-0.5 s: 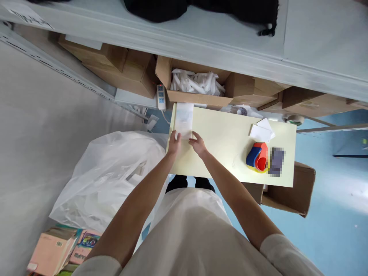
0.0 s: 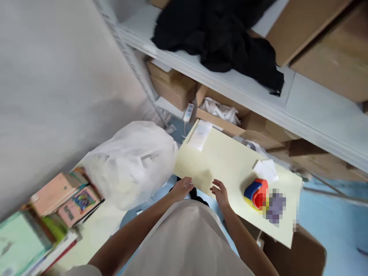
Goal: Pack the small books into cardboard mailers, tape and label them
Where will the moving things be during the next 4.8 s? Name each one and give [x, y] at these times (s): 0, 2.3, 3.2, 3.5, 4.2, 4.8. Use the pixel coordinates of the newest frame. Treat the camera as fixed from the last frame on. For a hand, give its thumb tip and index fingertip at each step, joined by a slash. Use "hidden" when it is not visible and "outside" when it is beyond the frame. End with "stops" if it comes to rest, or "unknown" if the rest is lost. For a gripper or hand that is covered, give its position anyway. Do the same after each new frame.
cardboard mailer box with white labels: hidden outside outside outside [233, 205] [230, 181]
left hand: [194, 185]/[194, 180] outside outside outside [203, 193]/[199, 177] [209, 167]/[204, 166]
right hand: [213, 187]/[213, 181] outside outside outside/[98, 254] [273, 221]/[274, 214] [264, 181]/[264, 173]

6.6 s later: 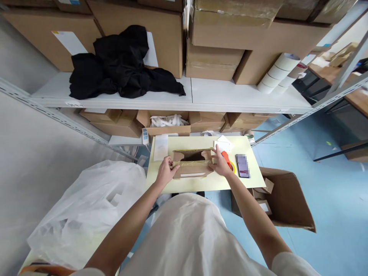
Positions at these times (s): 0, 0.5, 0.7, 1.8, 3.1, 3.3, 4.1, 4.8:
cardboard mailer box with white labels: [191, 163] [192, 164] [195, 166] [191, 171] [187, 173] stops
blue and orange tape dispenser: [227, 162] [227, 162] [227, 162] [215, 155] [200, 162] [202, 163] [204, 164] [204, 165]
left hand: [178, 165]/[172, 157] [181, 165]/[181, 154] [181, 169]/[181, 159] [187, 181]/[189, 166] [183, 161]/[185, 164] [174, 162]/[175, 166] [170, 169]/[171, 169] [187, 183]/[182, 157]
right hand: [209, 164]/[215, 145] [211, 165]/[206, 156] [211, 169]/[207, 159] [222, 152]/[226, 160] [202, 158]/[212, 162] [205, 158]/[213, 163] stops

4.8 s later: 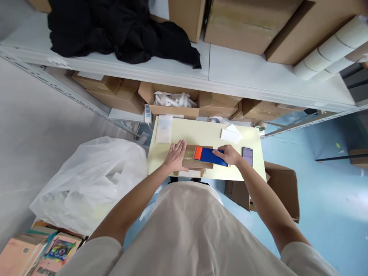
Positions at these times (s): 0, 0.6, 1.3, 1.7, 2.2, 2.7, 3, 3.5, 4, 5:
cardboard mailer box with white labels: [190, 160] [197, 157] [196, 155] [194, 155] [192, 157] [195, 157] [196, 159] [193, 158] [191, 158] [194, 154]
blue and orange tape dispenser: [210, 156] [228, 157] [231, 158] [224, 159] [220, 160] [232, 155] stops
left hand: [189, 170]/[187, 143] [188, 167]/[185, 143] [216, 166]/[215, 146] [214, 158]/[214, 145] [213, 158]/[214, 144] [212, 154]/[211, 148] [206, 155]/[206, 153] [193, 158]/[192, 151] [176, 163]/[172, 155] [172, 162]/[173, 152]
right hand: [213, 151]/[223, 158] [231, 153]/[240, 157] [236, 156]/[242, 160] [222, 155]/[227, 156] [220, 158]/[224, 162] [229, 161]/[231, 161] [226, 162]/[230, 157] [210, 157]/[208, 160] [210, 163]/[215, 155] [217, 168]/[216, 156]

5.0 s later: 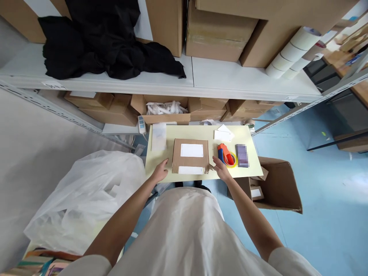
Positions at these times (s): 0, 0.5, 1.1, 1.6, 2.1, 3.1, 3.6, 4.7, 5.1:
small book in white foam wrap: [159, 136] [159, 136] [159, 136] [159, 136] [159, 136] [159, 136] [159, 136] [191, 137] [200, 149]
cardboard mailer box with white labels: [190, 156] [195, 158] [196, 155] [196, 153] [196, 155] [196, 151] [194, 152] [193, 153] [194, 155]
left hand: [170, 168]/[170, 157] [182, 159]/[177, 149] [189, 150]/[178, 148] [177, 148]/[169, 140] [188, 160]/[192, 161] [185, 167]/[177, 140] [157, 144]/[151, 142] [175, 143]/[183, 139] [188, 149]/[195, 147]
right hand: [214, 167]/[212, 156] [216, 154]/[217, 149] [206, 163]/[204, 154] [211, 167]/[205, 165] [208, 172]/[201, 163] [204, 165]/[216, 147] [202, 165]/[215, 149] [202, 164]/[212, 147] [204, 163]/[211, 148]

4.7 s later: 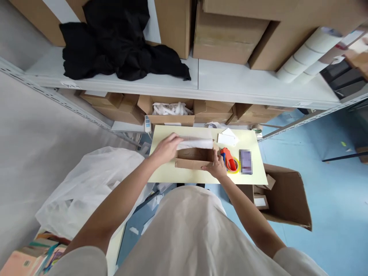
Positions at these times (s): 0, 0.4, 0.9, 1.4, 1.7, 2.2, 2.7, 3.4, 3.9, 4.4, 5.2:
small book in white foam wrap: [193, 140] [202, 152] [195, 154] [192, 153] [192, 153] hidden hidden hidden hidden hidden hidden
blue and orange tape dispenser: [229, 161] [229, 161] [229, 161] [229, 161] [229, 161] [229, 161] [229, 161] [229, 158] [225, 143] [209, 149] [208, 147]
left hand: [176, 145]/[184, 141] [190, 151]/[196, 150] [184, 160]/[185, 153] [184, 175]/[177, 148] [179, 164]/[183, 151] [177, 154]/[175, 146] [182, 156]/[183, 148] [198, 164]/[197, 148] [196, 167]/[194, 152] [193, 151]/[193, 146] [192, 144]/[192, 146]
right hand: [203, 167]/[215, 150] [205, 167]/[214, 152] [206, 167]/[214, 149] [214, 158]/[212, 147] [217, 165]/[207, 154] [211, 155]/[210, 139] [214, 159]/[213, 153] [223, 166]/[226, 164] [233, 140]/[235, 149] [210, 143]/[218, 150] [209, 141]/[218, 149]

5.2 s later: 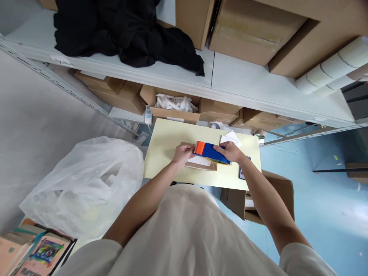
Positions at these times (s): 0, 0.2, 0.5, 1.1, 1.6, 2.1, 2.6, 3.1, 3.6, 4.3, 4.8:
cardboard mailer box with white labels: [198, 159] [198, 159] [198, 159] [195, 159] [200, 159] [200, 157] [201, 156] [198, 157] [204, 156] [196, 157] [192, 154]
blue and orange tape dispenser: [212, 152] [219, 154] [214, 156] [213, 158] [225, 161] [230, 163] [240, 166] [230, 162] [232, 161] [228, 164] [228, 164]
left hand: [196, 147]/[194, 149] [179, 145]/[176, 147] [173, 149]/[171, 152] [184, 160]/[178, 143] [186, 169]/[194, 146] [200, 173]/[203, 148] [215, 173]/[219, 155] [213, 172]/[215, 165] [207, 160]/[208, 146] [183, 157]/[180, 151] [179, 151]/[175, 145]
right hand: [214, 147]/[222, 156] [219, 148]/[227, 157] [215, 151]/[224, 159] [213, 153]/[221, 161] [225, 156]/[233, 164] [229, 160]/[235, 167] [238, 163]/[242, 169] [221, 160]/[222, 161] [228, 166]/[229, 165] [210, 163]/[214, 154] [205, 158]/[209, 153]

